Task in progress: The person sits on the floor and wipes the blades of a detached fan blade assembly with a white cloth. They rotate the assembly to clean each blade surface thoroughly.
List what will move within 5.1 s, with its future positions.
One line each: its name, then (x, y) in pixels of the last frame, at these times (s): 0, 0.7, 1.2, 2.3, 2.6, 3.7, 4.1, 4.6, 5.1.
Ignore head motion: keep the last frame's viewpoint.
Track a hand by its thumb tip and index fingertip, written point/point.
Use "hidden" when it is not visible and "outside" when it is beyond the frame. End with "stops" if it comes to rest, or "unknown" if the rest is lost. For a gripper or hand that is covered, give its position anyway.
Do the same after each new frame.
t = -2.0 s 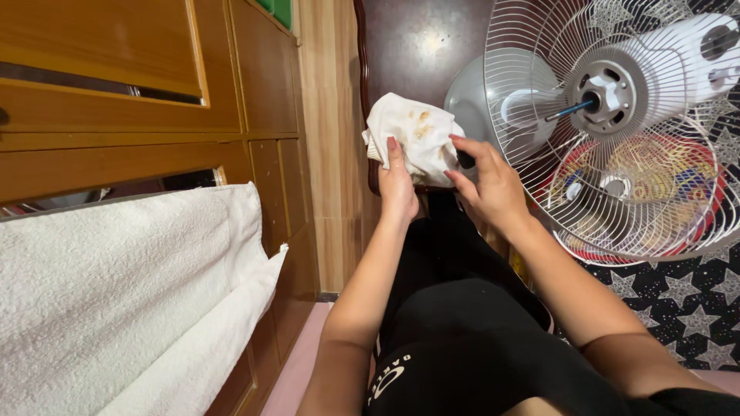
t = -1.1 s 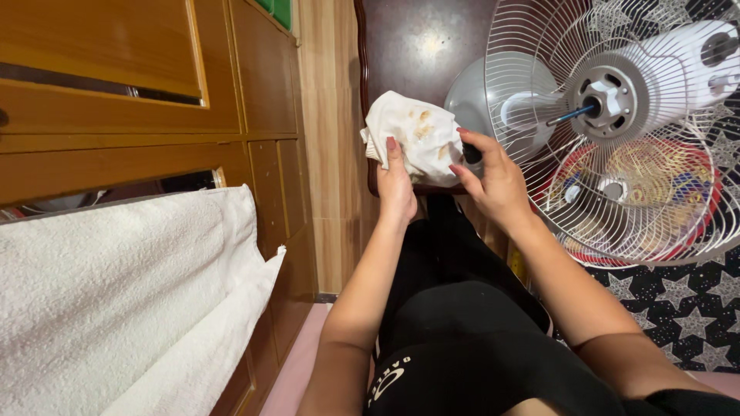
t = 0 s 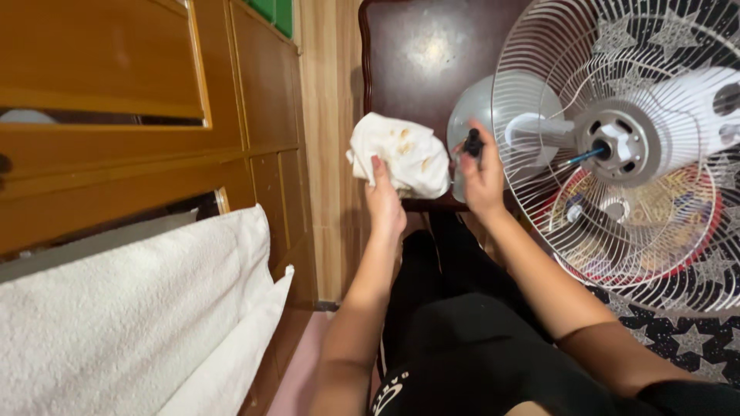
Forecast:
stained white cloth: (400, 155) (381, 181) (384, 184) (451, 238) (499, 269) (654, 243) (662, 256) (670, 256) outside
small gray and black fan cap: (473, 143) (428, 121) (420, 124) (443, 115) stops
dark translucent fan blade assembly: (591, 231) (591, 231) (591, 231) (591, 231) (591, 231) (567, 197) (556, 196) (552, 200) (636, 204)
left hand: (374, 159)/(380, 151) (358, 187)/(363, 179) (361, 190)/(366, 181) (442, 237)/(441, 220) (491, 262)/(471, 244) (588, 195)/(564, 185) (584, 197)/(557, 183) (583, 200)/(553, 189) (678, 212)/(656, 191)
right hand: (462, 154)/(471, 125) (424, 127)/(426, 114) (415, 129)/(423, 110) (488, 237)/(446, 224) (524, 272)/(488, 248) (663, 248)/(650, 235) (674, 261)/(658, 247) (684, 262)/(668, 247) outside

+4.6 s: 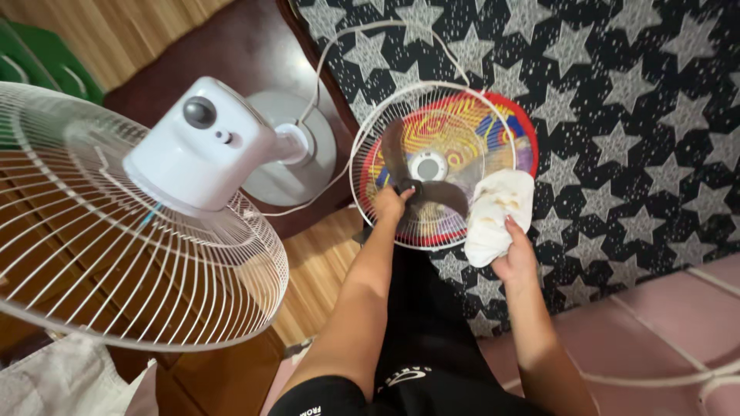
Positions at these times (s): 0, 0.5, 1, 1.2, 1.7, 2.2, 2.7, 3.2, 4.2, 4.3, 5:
stained white cloth: (498, 215) (515, 198) (555, 184) (495, 177) (444, 153) (434, 175) (417, 198) (409, 207) (437, 156) (488, 75) (521, 169)
dark translucent fan blade assembly: (408, 192) (430, 189) (442, 219) (447, 225) (451, 222) (449, 226) (440, 236) (435, 231) (447, 236) (455, 243) (459, 242)
left hand: (417, 188)/(393, 187) (437, 197)/(420, 179) (466, 249)/(439, 204) (472, 266)/(444, 204) (477, 276)/(434, 236) (475, 279)/(435, 235) (474, 286)/(440, 236) (467, 279)/(421, 233) (475, 287)/(451, 233) (483, 295)/(461, 241) (491, 295)/(458, 236)
right hand: (507, 218)/(498, 205) (551, 196)/(524, 178) (570, 245)/(593, 150) (497, 243)/(532, 188) (461, 205)/(470, 185) (460, 216)/(465, 203) (454, 233)/(455, 228) (448, 247)/(447, 237) (450, 207)/(465, 189) (501, 138)/(513, 123) (592, 180)/(508, 116)

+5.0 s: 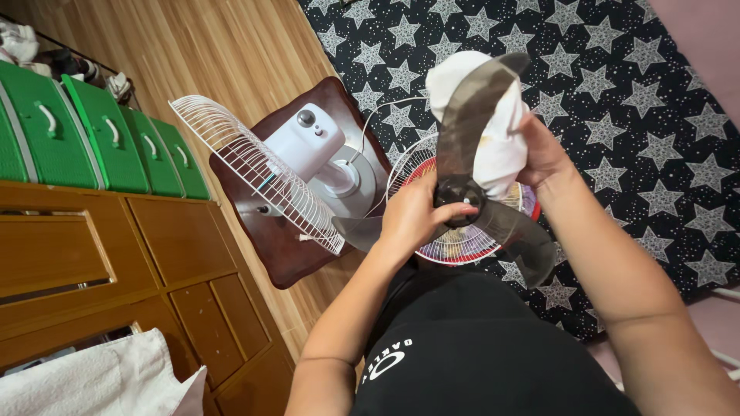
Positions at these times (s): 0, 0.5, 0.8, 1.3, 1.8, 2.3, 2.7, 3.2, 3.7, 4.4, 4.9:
stained white cloth: (486, 119) (490, 126) (529, 83) (580, 65) (444, 121) (454, 97) (467, 79) (477, 62) (471, 67) (446, 104) (506, 74)
right hand: (522, 113)/(477, 93) (482, 118)/(480, 100) (527, 74)/(523, 53) (610, 105)/(604, 35) (461, 153)/(465, 138) (448, 144)/(474, 122) (461, 122)/(480, 109) (469, 103)/(491, 94) (464, 109)/(486, 99) (455, 143)/(468, 130) (505, 76)/(521, 71)

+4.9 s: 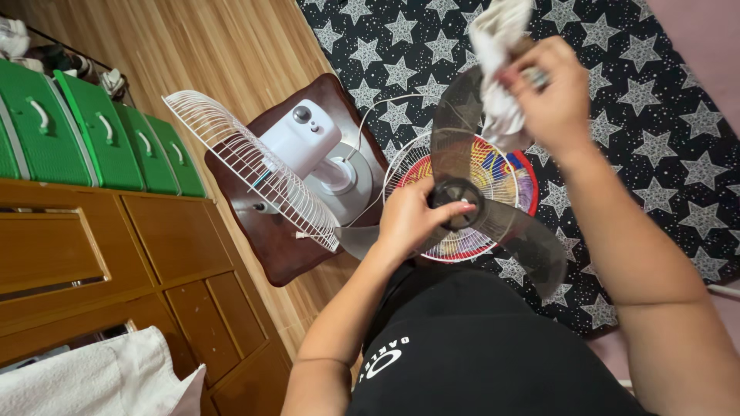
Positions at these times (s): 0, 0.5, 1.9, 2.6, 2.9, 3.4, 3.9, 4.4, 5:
stained white cloth: (501, 72) (522, 91) (524, 93) (446, 117) (433, 132) (447, 123) (482, 165) (477, 207) (469, 219)
dark translucent fan blade assembly: (456, 203) (447, 191) (435, 176) (435, 162) (428, 160) (429, 161) (413, 135) (436, 145) (403, 121)
left hand: (471, 208)/(455, 185) (465, 198)/(438, 178) (445, 173)/(424, 154) (414, 149)/(434, 162) (405, 148)/(438, 168) (425, 155)/(442, 150) (395, 140)/(424, 131) (442, 154)/(451, 149) (401, 126)/(411, 125)
right hand: (501, 73)/(516, 68) (538, 86)/(535, 84) (505, 142)/(528, 117) (449, 160)/(454, 124) (436, 176)/(433, 147) (450, 157)/(463, 127) (485, 176)/(511, 138) (453, 181)/(453, 174) (447, 203)/(446, 196)

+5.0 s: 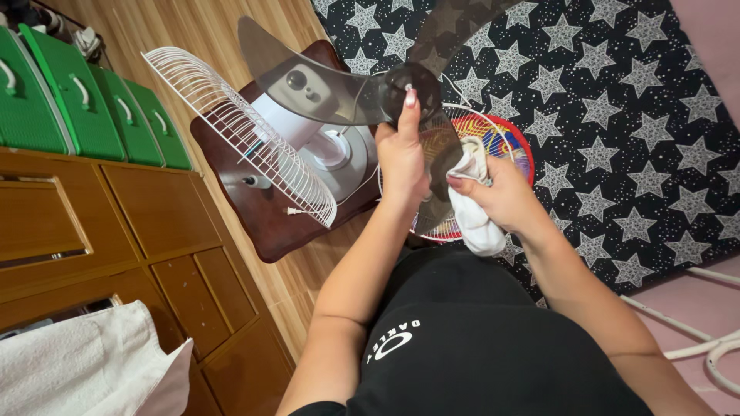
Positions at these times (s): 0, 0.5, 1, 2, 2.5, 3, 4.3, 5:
stained white cloth: (474, 199) (477, 183) (479, 183) (453, 192) (466, 191) (480, 191) (474, 182) (486, 177)
dark translucent fan blade assembly: (409, 95) (425, 102) (435, 114) (412, 100) (418, 105) (433, 120) (426, 97) (417, 105)
left hand: (408, 99)/(416, 99) (427, 107)/(437, 114) (436, 122)/(442, 116) (412, 107)/(421, 103) (425, 109)/(434, 121) (438, 123)/(440, 122) (433, 100)/(442, 92) (427, 120)/(438, 115)
right hand: (452, 182)/(450, 175) (449, 172)/(445, 155) (452, 156)/(451, 157) (434, 173)/(432, 159) (440, 175)/(439, 162) (447, 159)/(445, 162) (453, 168)/(446, 144) (466, 162)/(462, 138)

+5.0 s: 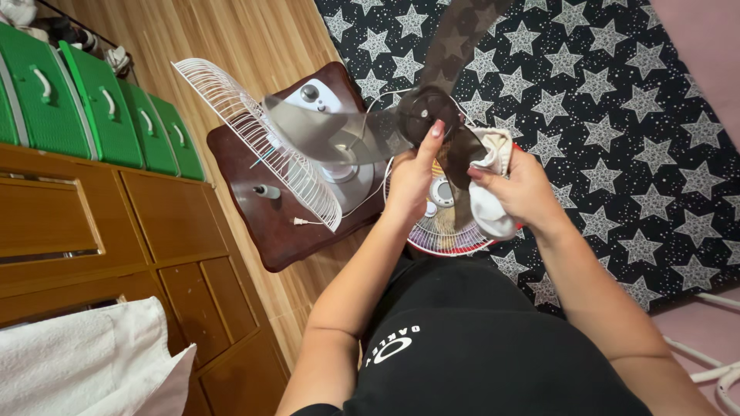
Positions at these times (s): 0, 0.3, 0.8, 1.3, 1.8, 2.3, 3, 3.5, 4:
stained white cloth: (491, 187) (486, 204) (469, 207) (466, 207) (469, 208) (475, 192) (471, 189) (457, 203) (464, 205)
dark translucent fan blade assembly: (427, 117) (414, 129) (353, 119) (339, 121) (340, 124) (374, 118) (368, 118) (340, 122) (348, 119)
left hand: (436, 130)/(446, 127) (437, 135)/(454, 106) (367, 116)/(385, 92) (349, 115)/(368, 95) (346, 117)/(370, 97) (385, 113)/(408, 106) (377, 115)/(399, 102) (347, 117)/(366, 85) (335, 132)/(393, 113)
right hand: (472, 172)/(469, 150) (465, 174)/(458, 170) (452, 172)/(448, 152) (452, 169)/(443, 161) (453, 176)/(444, 162) (448, 179)/(443, 167) (452, 153)/(447, 142) (446, 182)/(440, 160) (446, 187)/(440, 172)

